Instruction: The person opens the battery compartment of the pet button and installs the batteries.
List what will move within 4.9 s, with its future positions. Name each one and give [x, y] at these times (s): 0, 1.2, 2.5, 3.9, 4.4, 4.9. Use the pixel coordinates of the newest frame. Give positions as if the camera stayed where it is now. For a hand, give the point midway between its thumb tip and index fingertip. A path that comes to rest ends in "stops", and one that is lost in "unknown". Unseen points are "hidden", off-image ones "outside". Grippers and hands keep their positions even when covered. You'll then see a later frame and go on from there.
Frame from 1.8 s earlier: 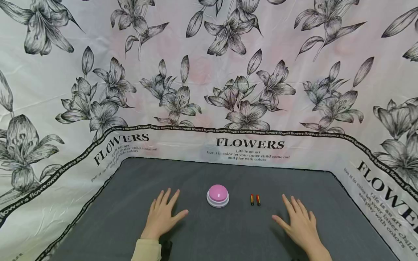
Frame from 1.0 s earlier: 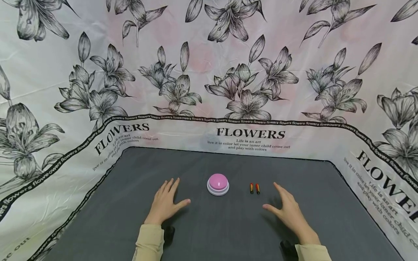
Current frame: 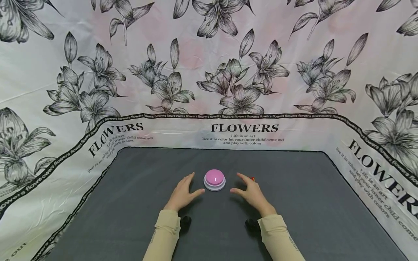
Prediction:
left hand: [202, 181] [213, 179] [216, 173] [221, 178] [220, 181] [218, 182]
right hand: [236, 181] [224, 179] [229, 172] [227, 178] [227, 181] [224, 182]

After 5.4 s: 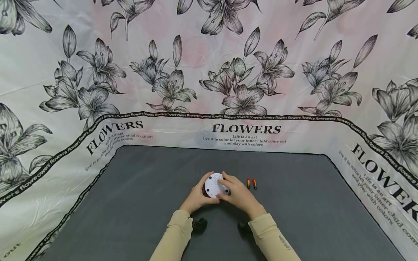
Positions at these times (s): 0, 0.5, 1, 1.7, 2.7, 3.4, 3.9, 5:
white battery cover: [217, 189] [217, 190] [216, 190] [216, 190] [216, 189] [216, 188] [215, 188] [243, 181]
right hand: [221, 188] [221, 190] [221, 191] [222, 191] [223, 190] [220, 191] [219, 189] [247, 183]

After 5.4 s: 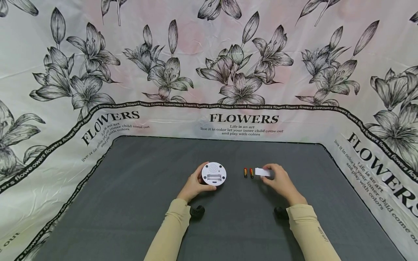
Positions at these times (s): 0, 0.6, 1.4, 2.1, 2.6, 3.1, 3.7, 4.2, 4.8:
orange and black battery: [251, 173] [251, 173] [251, 173] [250, 171] [250, 171] [237, 169] [214, 176] stops
right hand: [265, 173] [269, 176] [263, 171] [253, 171] [253, 174] [240, 169] [219, 177] [217, 176] [223, 170]

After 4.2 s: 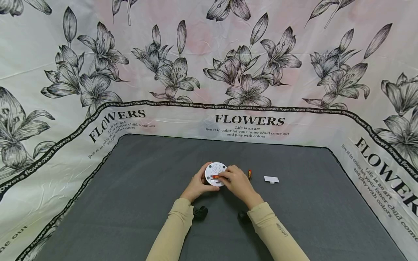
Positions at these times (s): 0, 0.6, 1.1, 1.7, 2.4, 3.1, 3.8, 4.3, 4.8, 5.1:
orange and black battery: [250, 175] [250, 175] [250, 175] [250, 175] [250, 175] [250, 174] [250, 174] [247, 174] [237, 169] [233, 168]
right hand: [222, 177] [228, 171] [229, 173] [228, 173] [229, 174] [245, 170] [250, 174] [249, 175] [239, 172] [232, 166]

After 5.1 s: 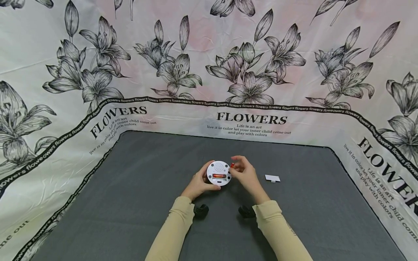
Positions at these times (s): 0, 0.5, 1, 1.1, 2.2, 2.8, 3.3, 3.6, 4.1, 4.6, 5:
orange and black battery: [234, 166] [220, 172] [217, 176] [217, 175] [219, 178] stops
right hand: [233, 164] [222, 172] [218, 177] [220, 178] [216, 177] [217, 178] [217, 179] [219, 180] [222, 177] [245, 171] [262, 172]

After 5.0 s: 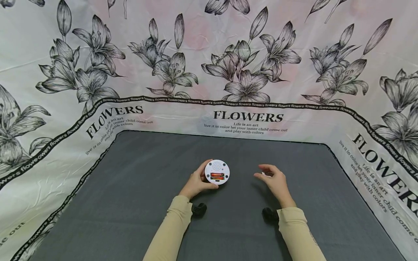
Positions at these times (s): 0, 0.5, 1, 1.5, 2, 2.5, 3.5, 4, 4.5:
white battery cover: [267, 175] [269, 175] [269, 175] [268, 176] [256, 174] [228, 174] [218, 177] stops
right hand: [259, 170] [270, 172] [269, 174] [269, 177] [255, 174] [227, 174] [218, 179] stops

